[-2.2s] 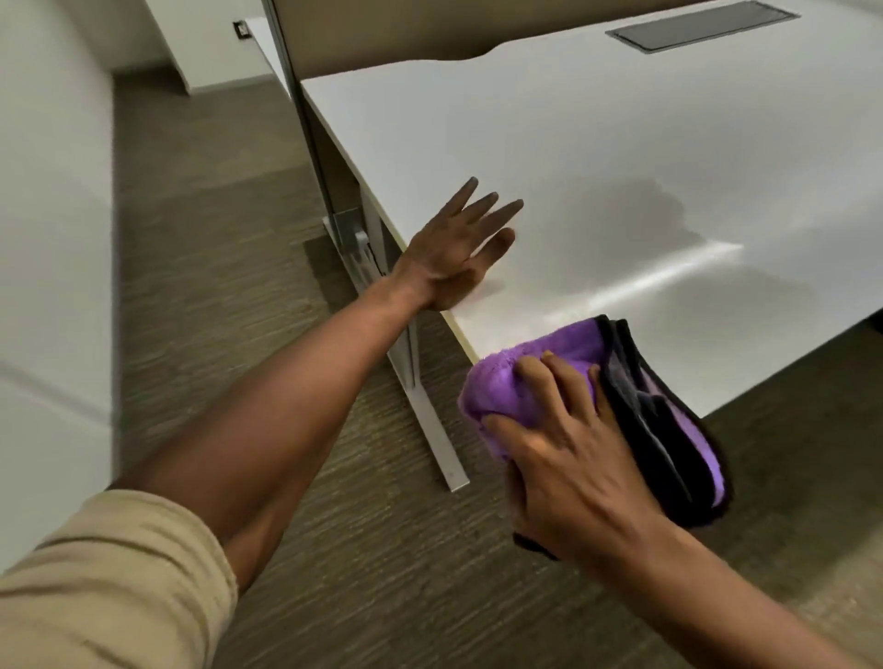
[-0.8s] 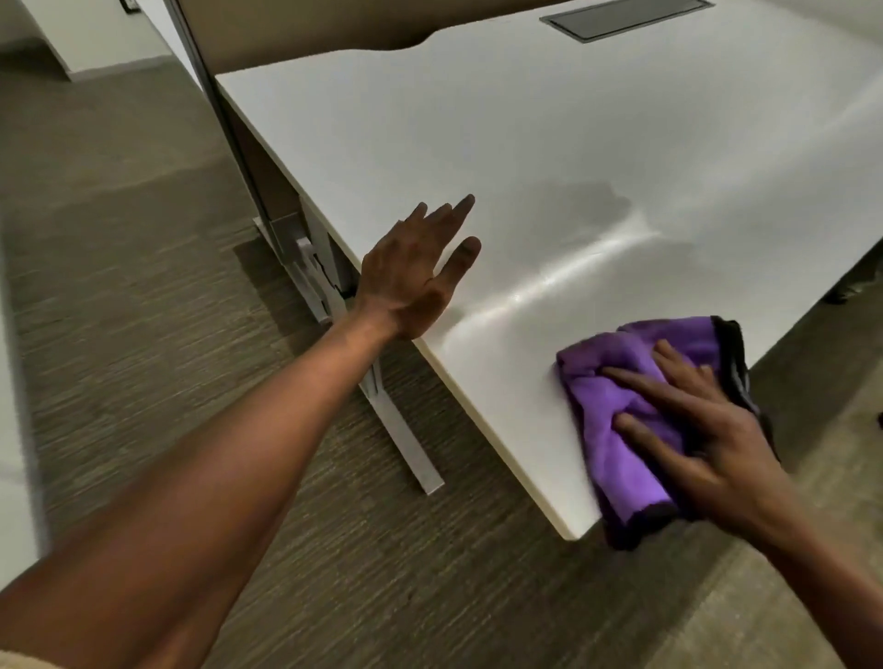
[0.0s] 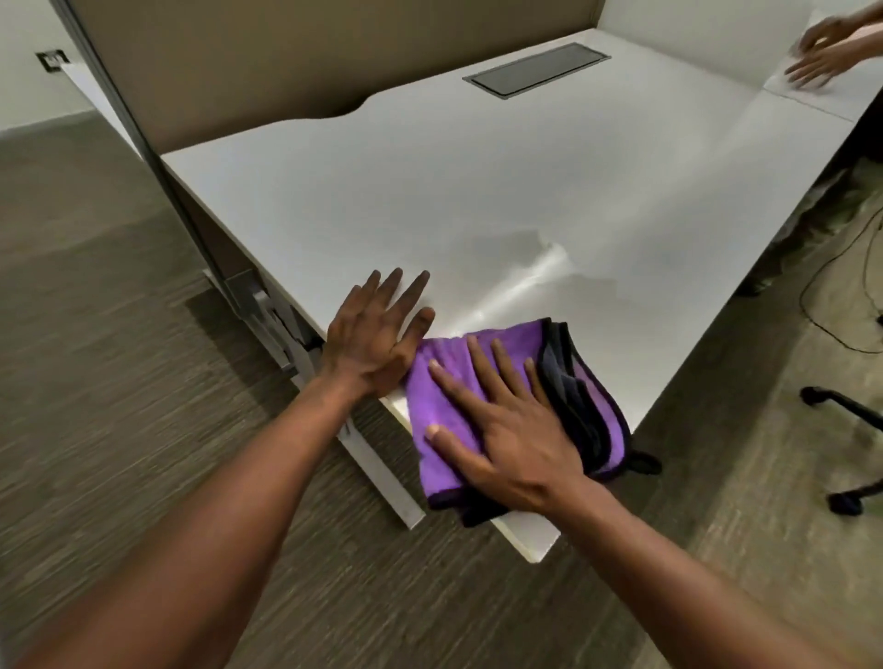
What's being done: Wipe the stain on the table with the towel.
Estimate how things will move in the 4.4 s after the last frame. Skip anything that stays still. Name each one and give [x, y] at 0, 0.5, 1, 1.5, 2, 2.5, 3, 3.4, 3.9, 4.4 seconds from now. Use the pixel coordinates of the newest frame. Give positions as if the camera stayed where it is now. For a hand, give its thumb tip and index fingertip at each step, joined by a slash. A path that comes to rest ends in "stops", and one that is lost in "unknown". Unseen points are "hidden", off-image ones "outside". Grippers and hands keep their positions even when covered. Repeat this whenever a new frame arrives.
purple towel with black trim: [517, 411] [583, 345] [510, 292] [638, 318] [520, 250] [605, 278] [477, 265] [588, 259] [616, 289] [606, 380]
left hand: [427, 312]/[423, 272] [437, 315]/[423, 265] [435, 303]/[404, 253] [435, 303]/[405, 255] [434, 296]/[399, 250] [437, 291]/[396, 242] [434, 291]/[394, 247] [440, 299]/[405, 255] [435, 295]/[399, 253] [430, 296]/[401, 261]
right hand: [433, 430]/[437, 359] [506, 324]/[533, 281] [452, 296]/[450, 252] [580, 334]/[573, 288] [459, 256]/[465, 214] [544, 287]/[540, 241] [425, 282]/[417, 236] [532, 262]/[537, 222] [543, 300]/[549, 254] [549, 394]/[546, 334]

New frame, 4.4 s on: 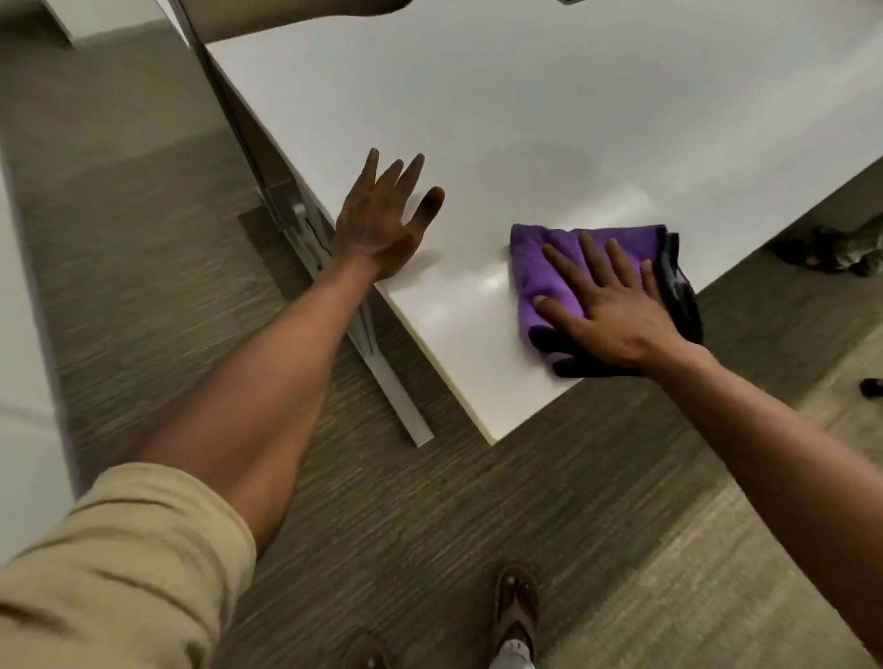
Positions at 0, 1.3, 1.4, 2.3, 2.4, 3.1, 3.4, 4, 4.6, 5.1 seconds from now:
purple towel with black trim: [602, 297] [478, 320] [480, 325] [526, 373] [516, 377] [532, 362] [598, 254] [561, 186] [634, 247] [486, 196]
left hand: [435, 193]/[416, 160] [430, 190]/[414, 154] [430, 191]/[414, 155] [436, 192]/[416, 154] [436, 192]/[414, 153] [437, 197]/[418, 162] [439, 196]/[421, 160] [427, 190]/[414, 159] [431, 187]/[416, 153] [422, 175]/[396, 129]
right hand: [539, 303]/[550, 246] [402, 339]/[397, 262] [403, 352]/[400, 274] [469, 427]/[473, 372] [455, 419]/[458, 370] [494, 403]/[466, 342] [530, 239]/[536, 208] [509, 179]/[506, 150] [575, 239]/[574, 200] [431, 215]/[424, 175]

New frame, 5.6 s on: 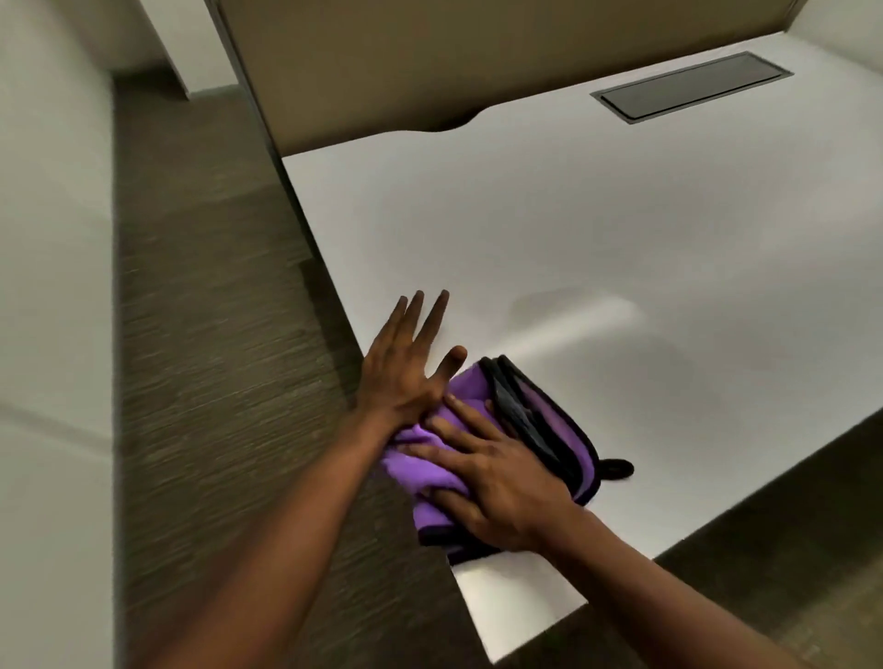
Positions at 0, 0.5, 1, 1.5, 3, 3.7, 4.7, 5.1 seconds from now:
purple towel with black trim: [490, 459] [509, 536] [518, 581] [454, 449] [520, 371] [708, 456] [638, 342] [717, 406]
right hand: [430, 487]/[407, 440] [428, 602]/[405, 535] outside/[423, 577] [380, 481]/[370, 437] [465, 388]/[453, 346] [659, 457]/[647, 399] [590, 352]/[588, 311] [661, 397]/[656, 350]

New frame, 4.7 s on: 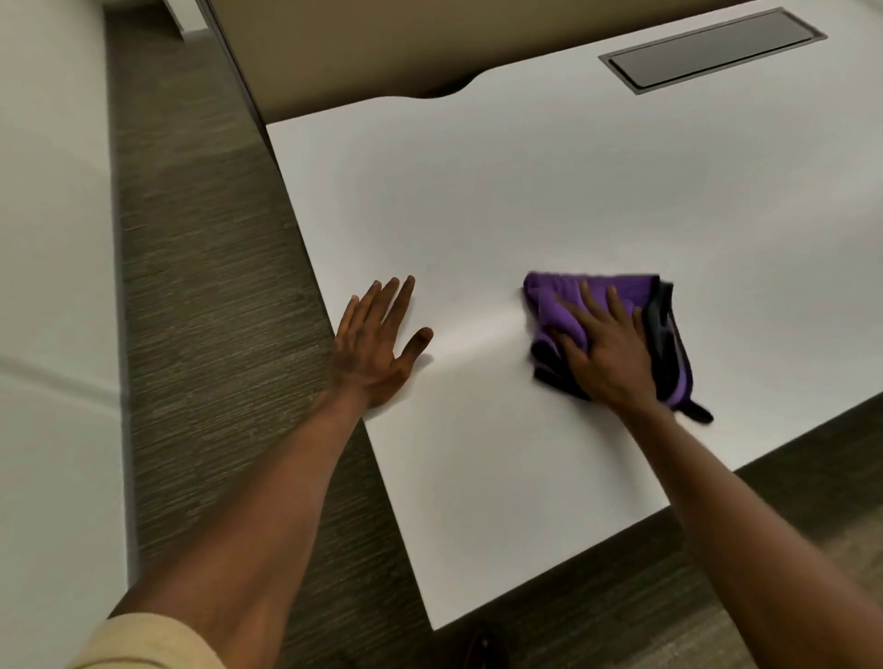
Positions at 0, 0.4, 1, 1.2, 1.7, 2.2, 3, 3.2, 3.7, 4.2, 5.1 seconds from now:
purple towel with black trim: [607, 339] [675, 408] [609, 478] [710, 429] [665, 392] [488, 342] [452, 494] [462, 564] [475, 583] [468, 573] [479, 573]
left hand: [424, 330]/[406, 281] [424, 330]/[405, 281] [425, 330]/[407, 282] [425, 330]/[407, 282] [426, 333]/[408, 283] [419, 325]/[403, 274] [436, 345]/[416, 291] [447, 385]/[436, 323] [446, 416]/[434, 348] [445, 449]/[433, 372] [408, 568]/[379, 454]
right hand: [559, 346]/[562, 304] [621, 396]/[625, 348] [574, 482]/[572, 424] [657, 419]/[667, 371] [611, 364]/[629, 325] [427, 354]/[427, 308] [382, 532]/[381, 460] [396, 615]/[388, 529] [428, 652]/[398, 602] [432, 636]/[397, 594] [401, 626]/[400, 564]

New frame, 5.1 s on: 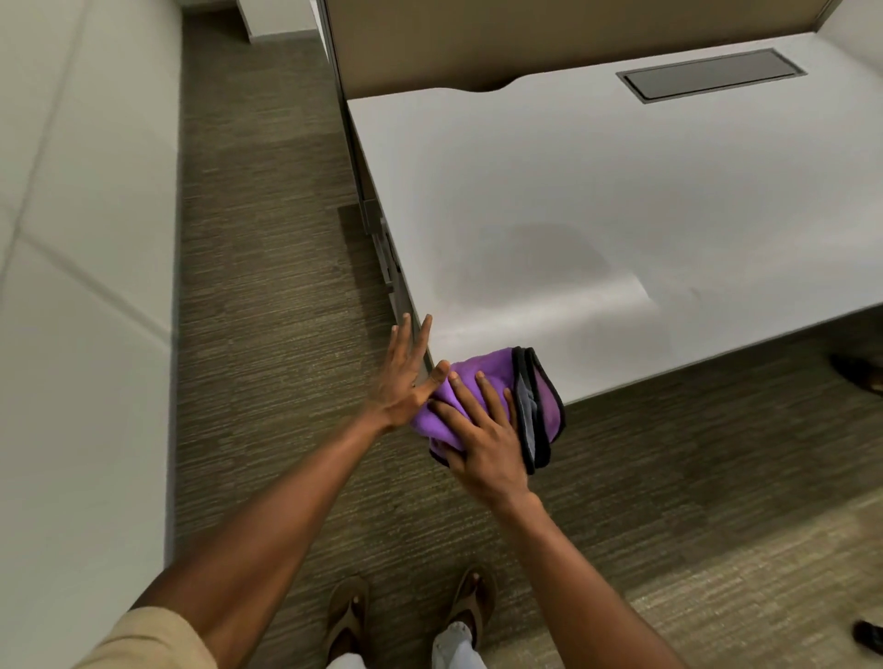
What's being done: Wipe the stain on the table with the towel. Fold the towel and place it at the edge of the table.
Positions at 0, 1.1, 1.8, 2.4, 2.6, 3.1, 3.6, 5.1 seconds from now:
purple towel with black trim: [493, 407] [477, 427] [486, 417] [438, 433] [370, 474] outside hidden outside
left hand: [452, 364]/[429, 316] [453, 396]/[438, 379] [459, 385]/[452, 364] [376, 394]/[365, 413] [302, 424]/[286, 446] outside unknown
right hand: [433, 440]/[436, 395] [513, 397]/[544, 373] [547, 374]/[541, 364] [502, 369]/[503, 354] [448, 390]/[444, 374] outside/[45, 590] outside outside

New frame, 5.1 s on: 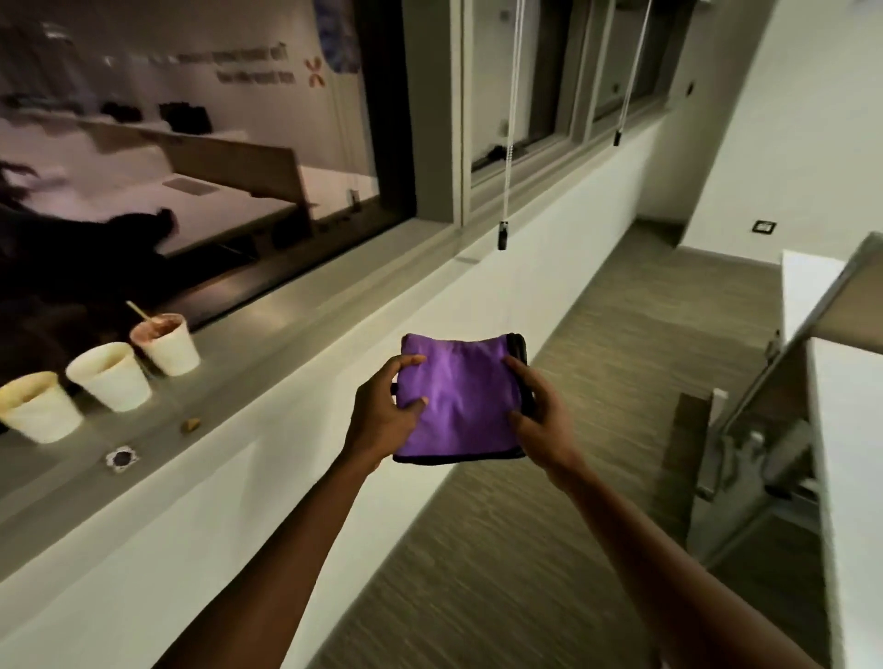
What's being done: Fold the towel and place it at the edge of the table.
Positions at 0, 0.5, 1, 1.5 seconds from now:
purple towel with black trim: [459, 399] [755, 384] [857, 370] [855, 357]
left hand: [435, 405]/[438, 361] [705, 382]/[727, 336] [814, 359]/[833, 326] [841, 380]/[829, 358]
right hand: [526, 423]/[516, 366] [810, 423]/[813, 364] outside [863, 387]/[868, 384]

